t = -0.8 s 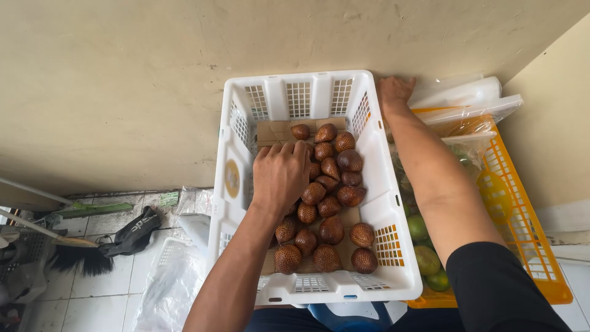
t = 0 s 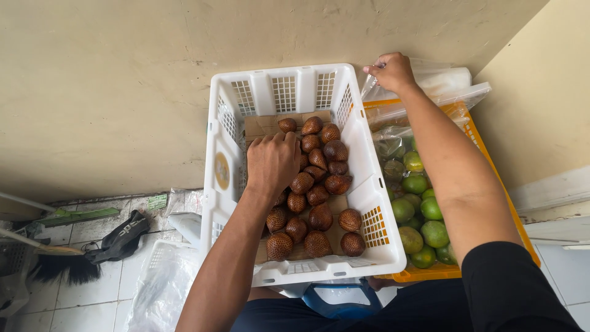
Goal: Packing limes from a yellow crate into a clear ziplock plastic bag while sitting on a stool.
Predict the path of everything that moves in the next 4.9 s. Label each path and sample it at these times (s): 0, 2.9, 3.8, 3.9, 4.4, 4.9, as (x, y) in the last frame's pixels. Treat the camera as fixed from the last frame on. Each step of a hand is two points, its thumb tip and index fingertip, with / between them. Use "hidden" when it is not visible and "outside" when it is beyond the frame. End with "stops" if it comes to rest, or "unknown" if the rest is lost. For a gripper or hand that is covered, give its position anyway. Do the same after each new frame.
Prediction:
clear ziplock bag with red seal line: (410, 81) (306, 96) (379, 109) (378, 107) (386, 113) (379, 116)
left hand: (294, 140)/(288, 151) (248, 108)/(257, 106) (315, 140)/(309, 143) (315, 140)/(308, 145) (312, 133)/(303, 146) (324, 158)/(319, 144)
right hand: (364, 70)/(379, 74) (352, 53)/(344, 28) (294, 130)/(309, 128) (295, 130)/(307, 129) (328, 118)/(323, 114) (390, 117)/(390, 108)

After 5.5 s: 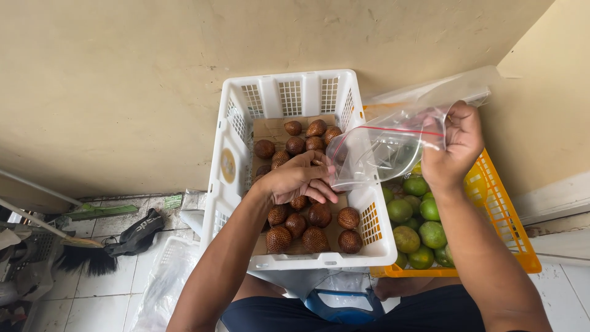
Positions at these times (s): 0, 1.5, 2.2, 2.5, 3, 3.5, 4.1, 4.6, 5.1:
clear ziplock bag with red seal line: (401, 134) (358, 111) (367, 112) (369, 111) (371, 111) (377, 112) (376, 110) (374, 113) (373, 124)
left hand: (334, 171)/(330, 168) (275, 123)/(279, 124) (286, 123)/(288, 130) (293, 125)/(298, 126) (308, 134)/(312, 127) (321, 145)/(325, 131) (317, 138)/(318, 134) (313, 132)/(311, 145) (306, 129)/(304, 150)
right hand: (429, 117)/(439, 116) (410, 122)/(427, 110) (418, 124)/(424, 114) (425, 116)/(427, 111) (422, 116)/(424, 111) (429, 111)/(429, 108) (427, 117)/(429, 108) (423, 115)/(422, 109) (418, 115)/(418, 111)

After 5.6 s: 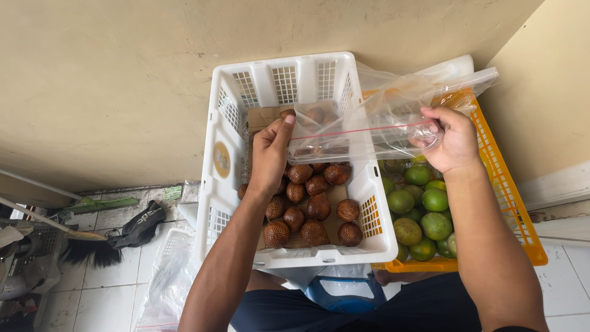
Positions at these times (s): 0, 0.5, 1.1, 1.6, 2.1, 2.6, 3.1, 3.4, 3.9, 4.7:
clear ziplock bag with red seal line: (369, 120) (362, 105) (355, 104) (334, 101) (334, 108) (328, 108) stops
left hand: (293, 117)/(287, 147) (298, 132)/(291, 123) (264, 117)/(261, 111) (246, 113)/(243, 110) (304, 147)/(310, 119) (340, 160)/(343, 158) (341, 157)/(333, 166) (341, 157)/(332, 168) (346, 164)/(336, 174) (349, 167)/(339, 175)
right hand: (425, 112)/(435, 126) (434, 123)/(425, 94) (429, 104)/(428, 94) (414, 140)/(411, 112) (362, 152)/(358, 141) (354, 160)/(351, 150) (352, 155)/(352, 149) (347, 160)/(347, 154) (349, 164)/(346, 160) (352, 164)/(349, 163)

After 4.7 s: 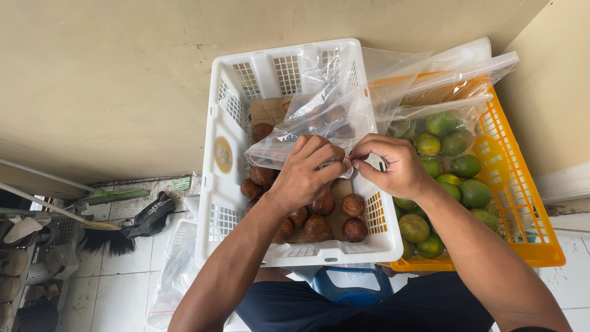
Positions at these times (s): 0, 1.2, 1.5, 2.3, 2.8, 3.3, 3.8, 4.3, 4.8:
clear ziplock bag with red seal line: (327, 101) (321, 116) (321, 117) (322, 115) (316, 111) (375, 103) (353, 94) (357, 87) (368, 96)
left hand: (350, 164)/(339, 173) (355, 174)/(341, 182) (357, 176)/(346, 184) (356, 173)/(352, 176) (340, 149)/(338, 150) (326, 155)/(307, 123) (272, 114)/(261, 106) (277, 114)/(265, 105) (292, 119)/(286, 115)
right hand: (353, 161)/(350, 160) (357, 166)/(353, 169) (358, 170)/(356, 172) (369, 161)/(363, 167) (345, 171)/(355, 135) (482, 97)/(471, 85) (444, 101)/(442, 95) (452, 88)/(463, 79) (463, 95)/(469, 75)

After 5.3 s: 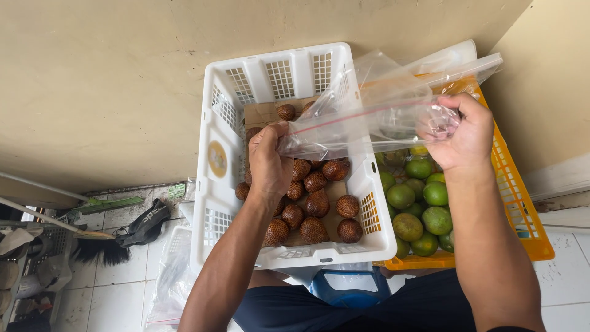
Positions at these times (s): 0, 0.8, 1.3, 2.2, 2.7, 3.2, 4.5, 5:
clear ziplock bag with red seal line: (364, 109) (358, 87) (357, 92) (356, 95) (355, 99) (333, 111) (347, 95) (365, 109)
left hand: (283, 128)/(284, 136) (256, 106)/(253, 114) (276, 118)/(258, 109) (285, 130)/(270, 111) (297, 138)/(298, 109) (314, 148)/(319, 142) (271, 121)/(267, 114) (292, 129)/(293, 139)
right hand: (444, 101)/(460, 118) (439, 90)/(447, 89) (435, 91)/(444, 101) (433, 94)/(439, 105) (422, 100)/(427, 109) (385, 127)/(395, 118) (432, 92)/(435, 88) (436, 95)/(438, 106)

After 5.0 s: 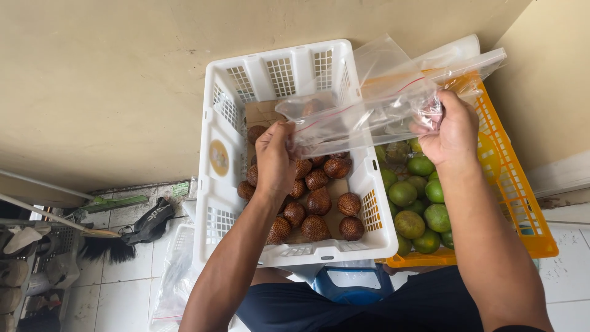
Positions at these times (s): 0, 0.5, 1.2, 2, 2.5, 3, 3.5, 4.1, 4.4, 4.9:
clear ziplock bag with red seal line: (364, 106) (352, 105) (366, 90) (352, 104) (361, 97) (355, 112) (356, 109) (378, 97) (365, 113) (349, 116)
left hand: (291, 127)/(292, 137) (281, 123)/(276, 123) (282, 122)/(266, 113) (265, 133)/(259, 128) (277, 120)/(279, 127) (274, 126)/(271, 126) (284, 126)/(278, 127) (295, 141)/(302, 117) (330, 149)/(342, 139) (310, 139)/(314, 133)
right hand: (436, 92)/(438, 103) (421, 114)/(422, 91) (453, 93)/(458, 92) (424, 109)/(442, 97) (435, 100)/(440, 79) (427, 106)/(429, 108) (421, 119)/(424, 98) (440, 95)/(437, 89) (409, 110)/(405, 101) (388, 118)/(384, 116)

